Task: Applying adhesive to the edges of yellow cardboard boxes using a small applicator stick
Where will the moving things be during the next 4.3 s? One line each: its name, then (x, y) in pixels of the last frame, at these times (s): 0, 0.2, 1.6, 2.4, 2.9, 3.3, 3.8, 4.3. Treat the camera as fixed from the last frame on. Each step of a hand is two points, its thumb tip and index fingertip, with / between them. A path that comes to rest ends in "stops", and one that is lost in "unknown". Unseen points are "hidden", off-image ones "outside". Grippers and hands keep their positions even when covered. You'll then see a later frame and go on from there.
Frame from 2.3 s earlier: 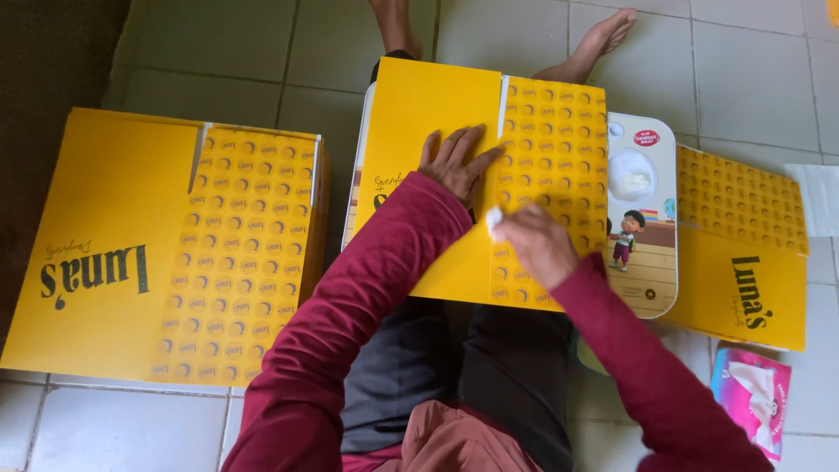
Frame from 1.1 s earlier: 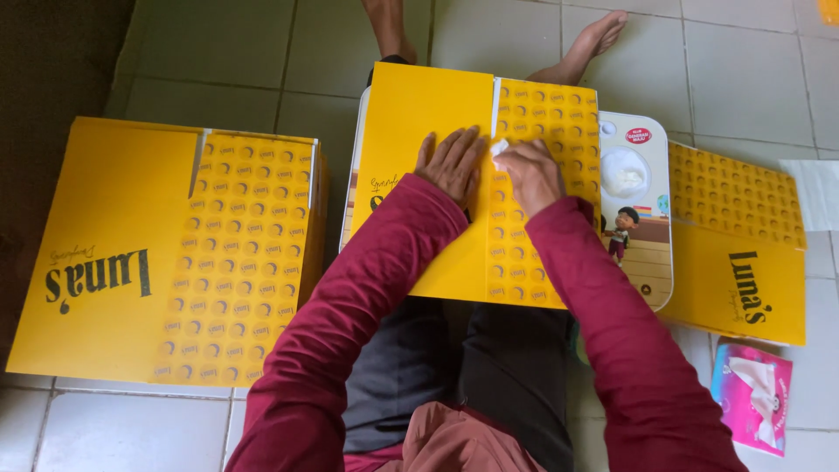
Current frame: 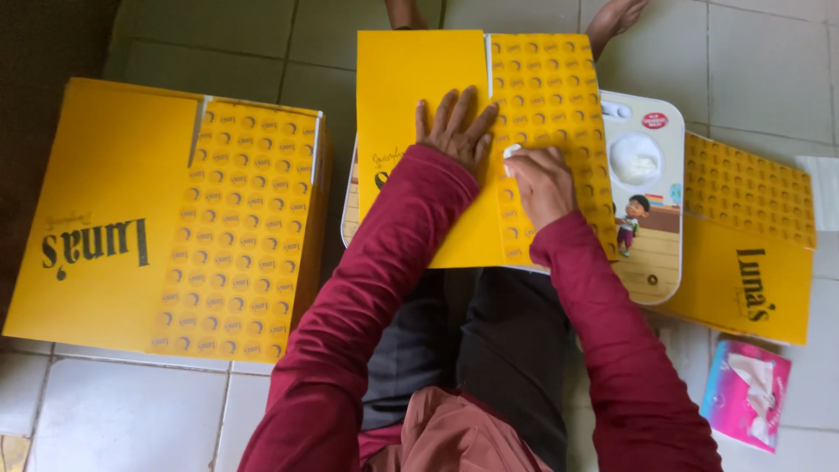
crumpled white tissue: (511, 156) (505, 181) (503, 192) (500, 165) (497, 182) (499, 217) (504, 161) (507, 260)
left hand: (490, 136)/(495, 109) (501, 139)/(494, 104) (500, 138)/(495, 102) (483, 140)/(482, 104) (493, 148)/(482, 103) (496, 150)/(495, 113) stops
right hand: (518, 166)/(506, 163) (508, 194)/(500, 189) (509, 203)/(502, 198) (508, 180)/(499, 185) (506, 189)/(495, 189) (511, 223)/(499, 223) (510, 171)/(497, 173) (515, 269)/(503, 263)

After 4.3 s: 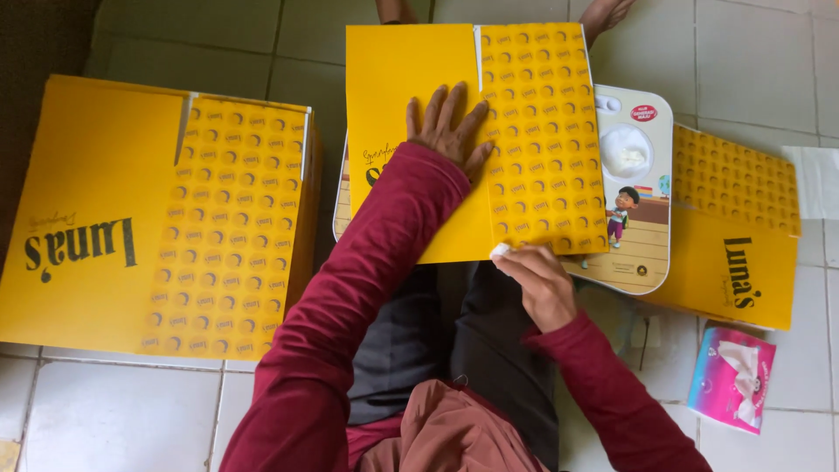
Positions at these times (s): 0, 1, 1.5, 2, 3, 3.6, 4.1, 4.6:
crumpled white tissue: (499, 252) (499, 230) (491, 148) (497, 200) (493, 165) (503, 240) (499, 141) (496, 201)
right hand: (508, 261)/(496, 255) (512, 249)/(496, 240) (507, 179)/(489, 170) (508, 224)/(495, 212) (516, 189)/(487, 175) (510, 254)/(497, 248) (509, 153)/(492, 139) (506, 219)/(487, 207)

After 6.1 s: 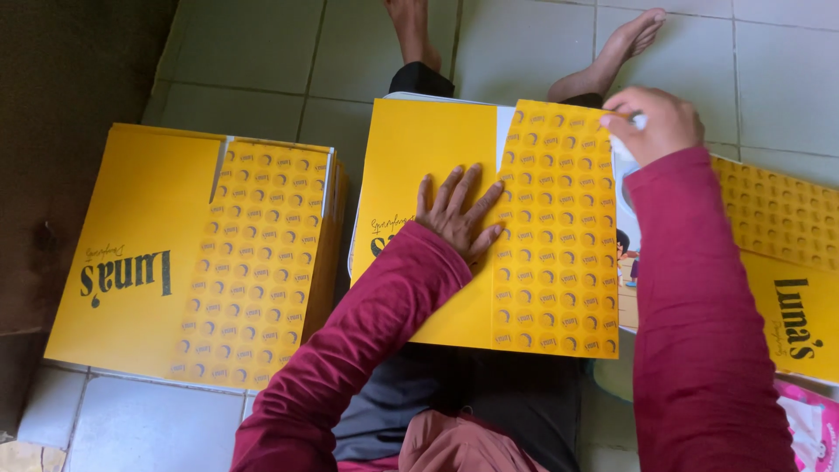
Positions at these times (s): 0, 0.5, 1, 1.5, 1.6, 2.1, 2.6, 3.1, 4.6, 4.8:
crumpled white tissue: (629, 134) (614, 152) (609, 153) (608, 153) (608, 153) (608, 154) (611, 156) (512, 204) (498, 271) (502, 231)
left hand: (501, 226)/(499, 182) (499, 226)/(499, 182) (498, 226)/(499, 182) (498, 227)/(498, 182) (498, 227)/(498, 183) (474, 176)/(495, 170) (511, 165)/(505, 110) stops
right hand: (604, 121)/(608, 111) (586, 126)/(590, 123) (584, 127)/(592, 128) (584, 131)/(589, 128) (584, 131)/(589, 129) (583, 131)/(588, 128) (585, 133)/(594, 127) (520, 229)/(515, 220) (495, 291)/(487, 279) (508, 249)/(492, 239)

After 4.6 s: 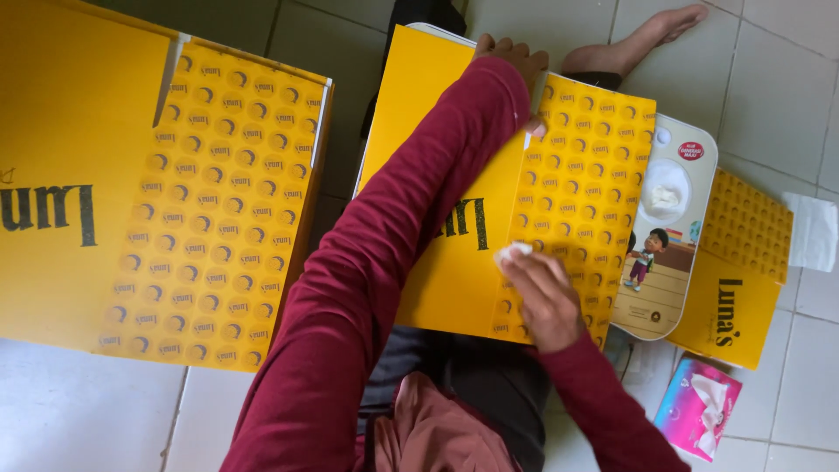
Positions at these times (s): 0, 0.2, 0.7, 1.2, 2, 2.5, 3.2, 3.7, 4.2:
crumpled white tissue: (513, 253) (521, 210) (534, 136) (527, 240) (529, 225) (533, 180) (522, 276) (529, 159) (523, 265)
right hand: (505, 273)/(503, 261) (522, 229)/(510, 218) (536, 159)/(521, 144) (529, 259)/(515, 246) (537, 245)/(518, 227) (547, 201)/(524, 185) (516, 288)/(511, 275) (549, 179)/(525, 160) (527, 276)/(511, 257)

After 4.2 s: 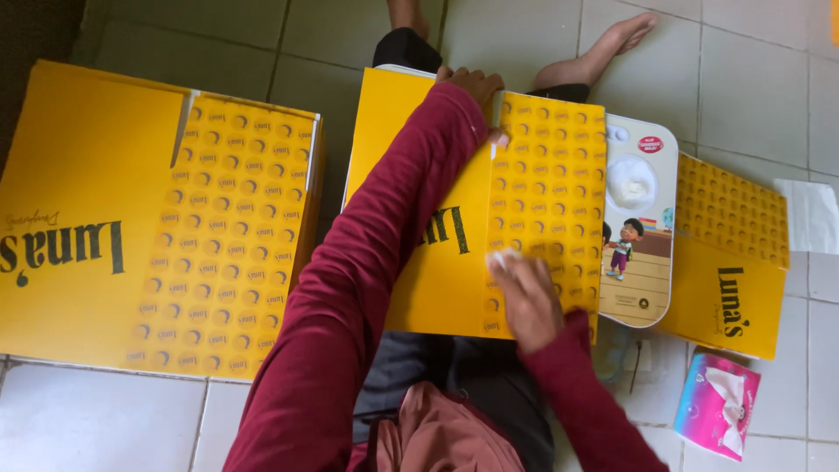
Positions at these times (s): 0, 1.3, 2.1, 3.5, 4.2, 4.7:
yellow Luna's cardboard box: (475, 210) (473, 207) (470, 213) (475, 207) (473, 200) (189, 154)
crumpled white tissue: (501, 261) (501, 265) (497, 192) (637, 198) (582, 358) (303, 403)
left hand: (505, 146)/(498, 93) (505, 144)/(498, 90) (502, 140)/(495, 91) (493, 87)/(483, 41) (351, 321)/(344, 312) outside
right hand: (506, 271)/(488, 253) (507, 280)/(489, 263) (493, 195)/(498, 208) (629, 206)/(635, 181) (609, 322)/(573, 321) (281, 360)/(292, 327)

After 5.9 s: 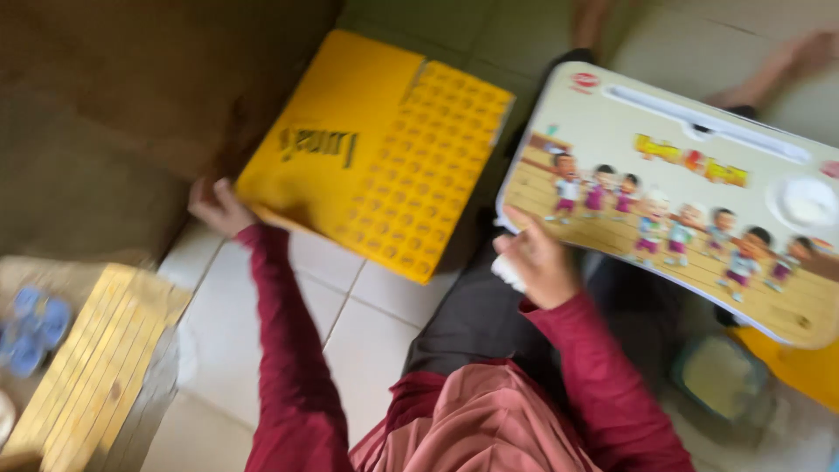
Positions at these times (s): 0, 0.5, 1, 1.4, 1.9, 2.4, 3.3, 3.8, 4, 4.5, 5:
crumpled white tissue: (507, 271) (819, 201) (820, 209) stops
yellow Luna's cardboard box: (797, 367) (797, 367) (797, 367) outside outside outside (707, 178) (709, 186) (731, 184) (747, 189) (692, 190)
left hand: (219, 178)/(201, 179) (651, 204)/(647, 168) (808, 314)/(823, 304) outside outside outside (596, 293)/(601, 286) (605, 295)/(604, 293) (604, 299)/(613, 294) (611, 242)/(628, 253) (619, 255)/(639, 254)
right hand: (509, 240)/(516, 206) (763, 240)/(802, 215) outside (836, 384)/(838, 371) outside outside (703, 298)/(699, 279) (717, 301)/(717, 282) (803, 326)/(804, 303) (771, 364)/(777, 349) (768, 456)/(780, 455)

